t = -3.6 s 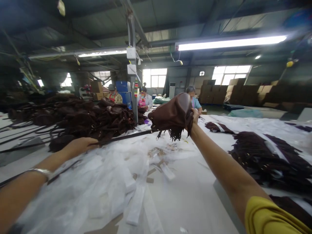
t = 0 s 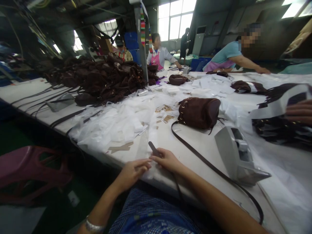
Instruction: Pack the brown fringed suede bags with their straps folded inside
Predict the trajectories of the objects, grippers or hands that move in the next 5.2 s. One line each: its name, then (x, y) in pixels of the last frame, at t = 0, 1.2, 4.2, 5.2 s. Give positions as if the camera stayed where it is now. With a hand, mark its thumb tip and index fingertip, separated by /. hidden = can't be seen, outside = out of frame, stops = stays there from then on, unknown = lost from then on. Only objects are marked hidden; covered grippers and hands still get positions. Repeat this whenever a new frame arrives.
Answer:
brown suede bag with long strap: (199, 113) (199, 111) (190, 117) (180, 122)
left hand: (146, 164)/(149, 162) (116, 108)/(113, 109) (105, 167)/(107, 163) (100, 170)/(100, 170)
right hand: (150, 157)/(151, 157) (151, 165)/(151, 164) (108, 185)/(109, 187) (111, 185)/(112, 193)

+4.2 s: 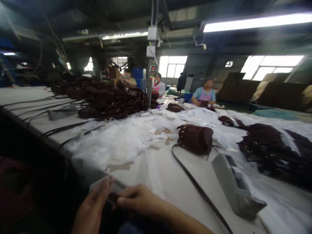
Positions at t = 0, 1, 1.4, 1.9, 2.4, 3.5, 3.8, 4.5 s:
brown suede bag with long strap: (195, 139) (188, 142) (190, 142) (191, 142) (186, 146) (197, 153) (200, 156) (202, 152)
long translucent strap sleeve: (103, 187) (103, 191) (113, 191) (105, 187) (83, 200) outside outside (124, 208)
left hand: (111, 183)/(111, 179) (105, 186)/(103, 187) (117, 193)/(118, 189) (117, 199)/(119, 194) (101, 208)/(103, 202) (109, 232)/outside outside/(121, 200) (123, 195)/(122, 213)
right hand: (118, 202)/(113, 207) (117, 204)/(113, 217) (116, 199)/(116, 220) (121, 211)/(122, 181) (117, 218)/(115, 186) (146, 217)/(148, 226) outside/(121, 227) (137, 192)/(138, 194)

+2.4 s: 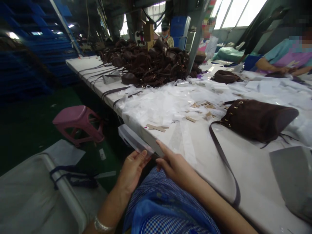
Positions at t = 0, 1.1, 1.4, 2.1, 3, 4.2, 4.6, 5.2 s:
brown suede bag with long strap: (258, 121) (288, 132) (296, 136) (305, 132) (293, 122) (272, 116) (269, 119) (270, 120)
long translucent strap sleeve: (136, 141) (141, 178) (151, 186) (170, 156) (187, 136) (191, 133) (187, 132) (198, 139)
left hand: (147, 150)/(148, 147) (157, 166)/(155, 175) (159, 172)/(163, 150) (169, 147)/(165, 159) (199, 131)/(189, 140) (211, 124)/(203, 132) (212, 126)/(202, 132) (234, 120)/(227, 126)
right hand: (159, 160)/(156, 140) (189, 169)/(189, 177) (180, 180)/(165, 167) (185, 149)/(182, 151) (199, 142)/(184, 123) (216, 128)/(213, 126) (225, 133)/(221, 129) (228, 122)/(221, 116)

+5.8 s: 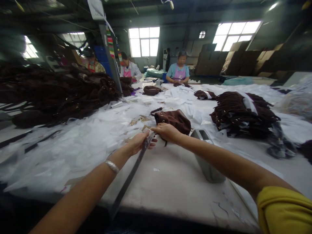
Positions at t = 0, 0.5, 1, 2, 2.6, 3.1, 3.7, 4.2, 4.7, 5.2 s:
brown suede bag with long strap: (173, 122) (172, 125) (172, 131) (169, 138) (169, 134) (166, 137) (175, 131) (173, 128) stops
long translucent strap sleeve: (134, 172) (129, 176) (126, 194) outside outside outside outside outside outside outside
left hand: (152, 130)/(155, 138) (145, 151)/(145, 157) (160, 161)/(158, 163) (142, 197)/(141, 200) outside outside/(73, 230) (128, 155)/(130, 156) (139, 159)/(137, 163) (136, 152)/(135, 157) (139, 153)/(140, 156)
right hand: (156, 132)/(150, 130) (155, 134)/(150, 133) (157, 156)/(149, 154) (152, 197)/(139, 212) outside/(99, 226) outside (148, 159)/(140, 150) (145, 154)/(145, 155) (147, 152)/(144, 154) (145, 166)/(141, 167)

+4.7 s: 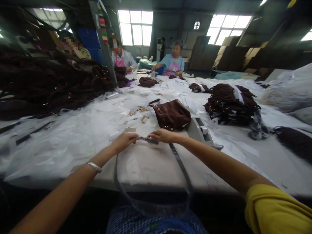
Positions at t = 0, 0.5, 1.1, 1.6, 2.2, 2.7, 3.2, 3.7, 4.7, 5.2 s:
long translucent strap sleeve: (156, 209) (159, 208) (161, 208) (161, 210) (165, 211) (167, 214) (165, 213) (166, 212) (167, 213) (165, 219)
left hand: (140, 138)/(138, 143) (141, 140)/(142, 142) (141, 148)/(141, 148) (138, 142)/(141, 140) (143, 145)/(142, 149) (141, 145)/(140, 152) (138, 145)/(140, 151) (141, 146)/(142, 149) (143, 150)/(144, 151) (146, 147)/(145, 149)
right hand: (150, 137)/(147, 139) (149, 150)/(145, 151) (143, 148)/(145, 147) (148, 147)/(148, 147) (144, 149)/(144, 151) (146, 149)/(143, 151) (144, 149)/(140, 149) (144, 148)/(146, 148) (147, 157)/(149, 156) (148, 157)/(148, 154)

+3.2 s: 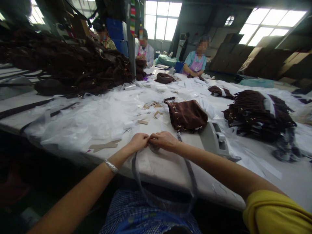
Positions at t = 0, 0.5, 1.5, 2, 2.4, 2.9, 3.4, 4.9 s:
long translucent strap sleeve: (167, 206) (167, 205) (169, 207) (165, 211) (163, 207) (158, 195) (154, 180) (151, 153)
left hand: (149, 138)/(150, 143) (152, 139)/(152, 142) (153, 143)/(154, 144) (156, 141)/(155, 143) (158, 141)/(160, 139) (156, 142)/(160, 142) (153, 142)/(152, 144) (149, 144)/(153, 140)
right hand: (154, 142)/(150, 142) (154, 141)/(156, 142) (157, 150)/(158, 150) (157, 151)/(157, 148) (164, 148)/(162, 148) (163, 148)/(157, 147) (157, 148)/(157, 147) (153, 155)/(153, 154)

